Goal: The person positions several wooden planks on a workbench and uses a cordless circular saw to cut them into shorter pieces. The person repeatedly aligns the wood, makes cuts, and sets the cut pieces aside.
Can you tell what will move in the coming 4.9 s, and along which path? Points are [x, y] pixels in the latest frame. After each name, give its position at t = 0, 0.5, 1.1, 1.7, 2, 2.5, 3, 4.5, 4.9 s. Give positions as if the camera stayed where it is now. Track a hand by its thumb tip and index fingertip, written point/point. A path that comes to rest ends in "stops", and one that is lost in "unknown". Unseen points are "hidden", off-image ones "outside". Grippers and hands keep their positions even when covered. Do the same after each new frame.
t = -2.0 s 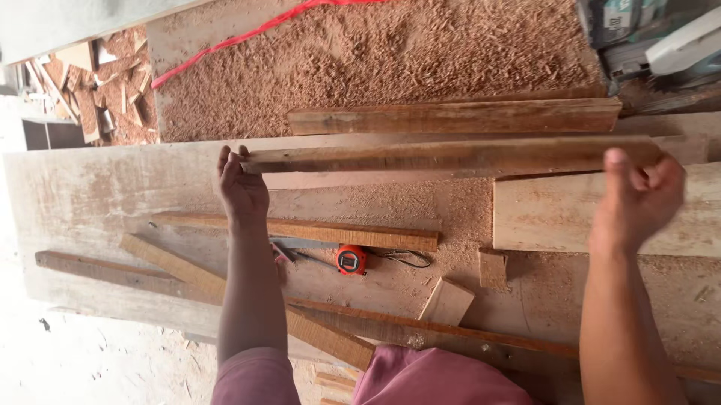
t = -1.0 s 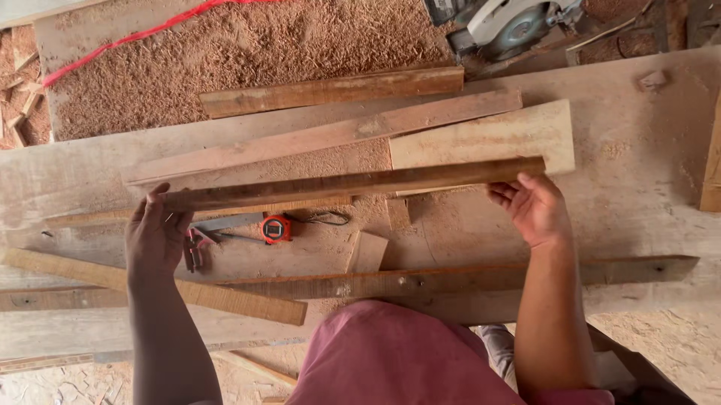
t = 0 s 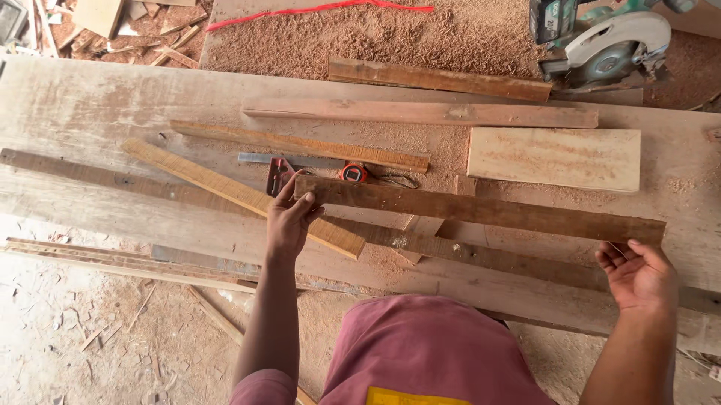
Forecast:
dark brown wooden plank: [473, 209] [518, 206] [502, 207] [543, 206] [579, 214] [596, 239] [603, 248] [432, 149] [657, 84]
left hand: [309, 195]/[301, 170] [348, 212]/[331, 191] [328, 215]/[323, 207] [361, 204]/[366, 195] [393, 215]/[399, 209] [388, 206]/[396, 199] [397, 209]/[409, 199] [455, 161]/[441, 137] [577, 161]/[571, 131]
right hand: [635, 243]/[630, 242] [681, 211]/[663, 218] [704, 217]/[683, 212] outside outside outside outside [559, 277]/[551, 256] [578, 247]/[535, 219]

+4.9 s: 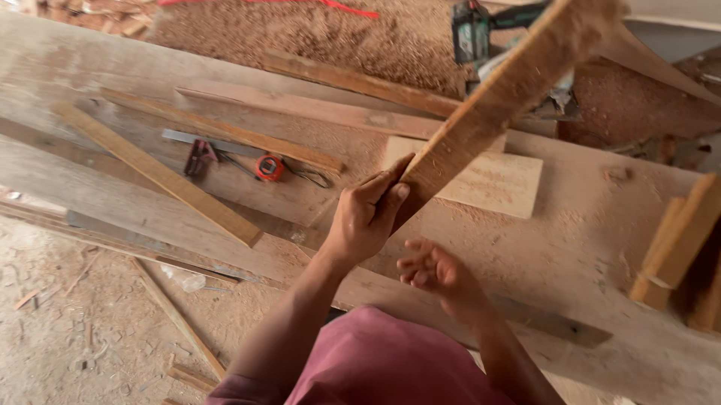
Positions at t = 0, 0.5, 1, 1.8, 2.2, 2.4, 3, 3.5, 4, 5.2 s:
dark brown wooden plank: [473, 124] [405, 283] [384, 284] [433, 260] [432, 242] [415, 233] [417, 162] [328, 130] [296, 125] [296, 125]
yellowish wooden plank: [158, 173] [158, 173] [158, 173] [158, 173] [158, 173] [158, 173] [158, 173] [158, 173] [158, 173] [240, 214]
left hand: [403, 186]/[406, 157] [415, 307]/[433, 246] [386, 308]/[412, 261] [356, 268]/[360, 223] [366, 248]/[367, 212] [369, 242]/[373, 213] [370, 159]/[381, 133] [335, 198]/[324, 208] [231, 233]/[226, 255] [250, 245]/[247, 250]
right hand: [420, 272]/[408, 242] [603, 291]/[525, 275] [620, 323]/[558, 263] [623, 303]/[587, 274] [616, 284]/[583, 258] [566, 260]/[558, 256] [536, 200]/[537, 204] [426, 151]/[423, 157] [394, 268]/[402, 233] [329, 284]/[340, 261]

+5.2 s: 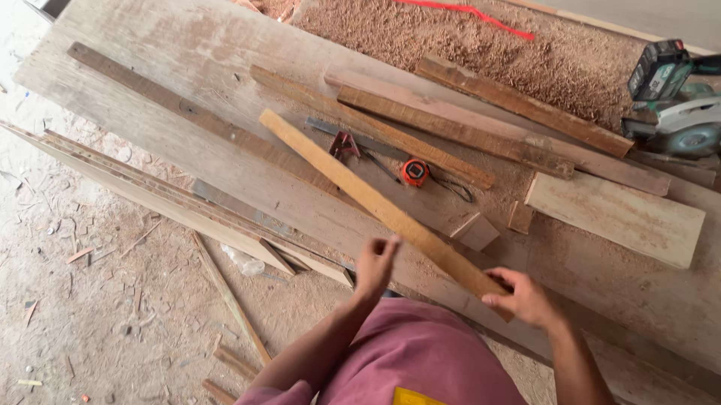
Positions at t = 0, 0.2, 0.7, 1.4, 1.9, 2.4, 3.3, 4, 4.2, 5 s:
yellowish wooden plank: [381, 209] [377, 210] [404, 215] [378, 208] [369, 156] [371, 124] [381, 135] stops
long weathered plank with holes: [327, 183] [327, 183] [327, 183] [327, 183] [327, 183] [327, 183] [412, 215] [395, 224] [386, 223] [386, 223]
left hand: [402, 243]/[387, 247] [366, 204]/[363, 210] [398, 211]/[384, 209] [429, 232]/[428, 246] [420, 239]/[406, 231] [410, 251]/[418, 214] [360, 233]/[354, 202] [375, 239]/[384, 207] [382, 250]/[388, 217] [462, 281]/[465, 247]
right hand: [480, 297]/[483, 274] [486, 300]/[493, 272] [495, 314]/[496, 296] [471, 315]/[471, 311] [455, 249]/[476, 227] [469, 202]/[489, 174] [570, 325]/[607, 296] [487, 292]/[520, 271] [519, 300]/[557, 280] [569, 312]/[608, 297]

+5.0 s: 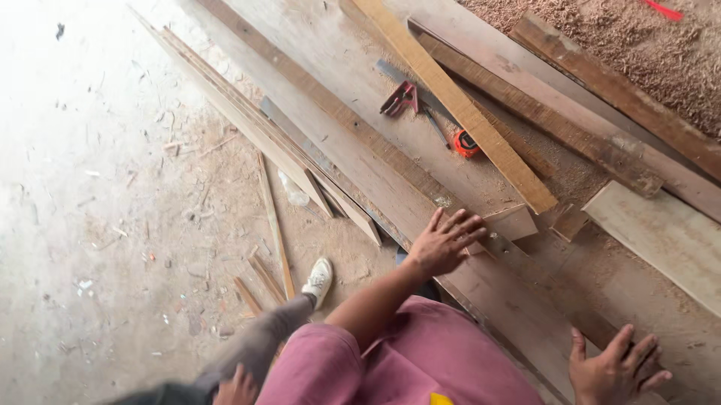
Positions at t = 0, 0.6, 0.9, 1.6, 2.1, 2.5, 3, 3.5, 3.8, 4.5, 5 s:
long weathered plank with holes: [411, 174] [395, 157] [379, 166] [376, 175] [379, 168] [386, 165] [380, 163] [390, 173] [378, 157] [357, 127] [368, 134]
small pale wooden block: [507, 225] [507, 225] [507, 225] [503, 244] [483, 272] [479, 275] [486, 274] [498, 289] [524, 299] [531, 298] [535, 300]
left hand: [472, 261]/[488, 229] [460, 222]/[470, 209] [439, 227]/[447, 217] [432, 235]/[440, 224] [435, 232]/[447, 215] [460, 276]/[493, 229] [479, 285]/[484, 248] [480, 283]/[503, 254] [460, 263]/[471, 228] [447, 248]/[471, 206] [499, 296]/[526, 270]
right hand: [579, 333]/[633, 336] [561, 324]/[601, 314] [527, 268]/[549, 255] [480, 238]/[524, 222] [515, 258]/[536, 273] [461, 317]/[471, 312] [462, 296]/[475, 274] [486, 309]/[500, 290] [497, 322]/[518, 308] [495, 324]/[526, 315] [497, 320]/[528, 314]

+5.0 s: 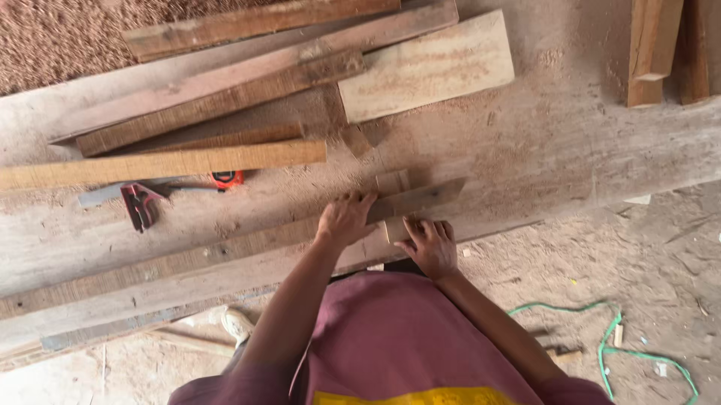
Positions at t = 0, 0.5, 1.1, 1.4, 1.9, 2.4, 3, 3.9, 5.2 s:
long weathered plank with holes: [141, 273] [144, 270] [160, 256] stops
green cordless circular saw: outside outside outside outside outside outside outside outside [480, 276]
left hand: [379, 229]/[372, 192] [393, 224]/[371, 188] [402, 227]/[367, 189] [401, 227]/[370, 191] [399, 229]/[370, 192] [381, 230]/[351, 209] [367, 232]/[351, 215] [377, 228]/[350, 208] [367, 238]/[343, 204]
right hand: [397, 243]/[405, 217] [405, 241]/[410, 219] [411, 235]/[422, 233] [412, 230]/[424, 231] [404, 211]/[411, 173] outside outside outside [483, 287]/[472, 285]

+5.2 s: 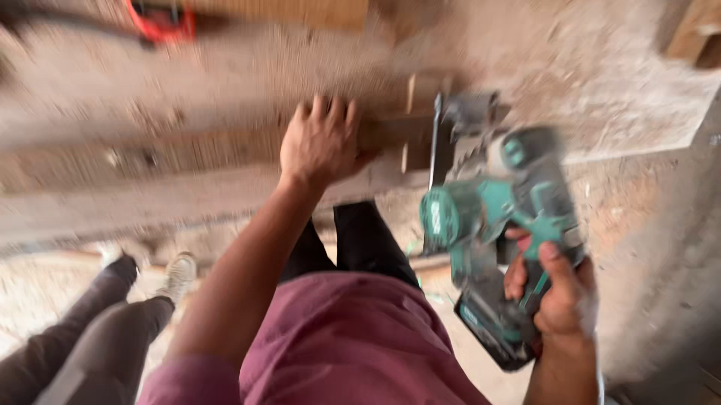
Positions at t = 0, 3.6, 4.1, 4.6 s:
green cordless circular saw: [501, 219] [544, 230] stops
right hand: [550, 242]/[518, 234] [526, 264]/[511, 267] [527, 265]/[515, 267] [533, 264]/[519, 269]

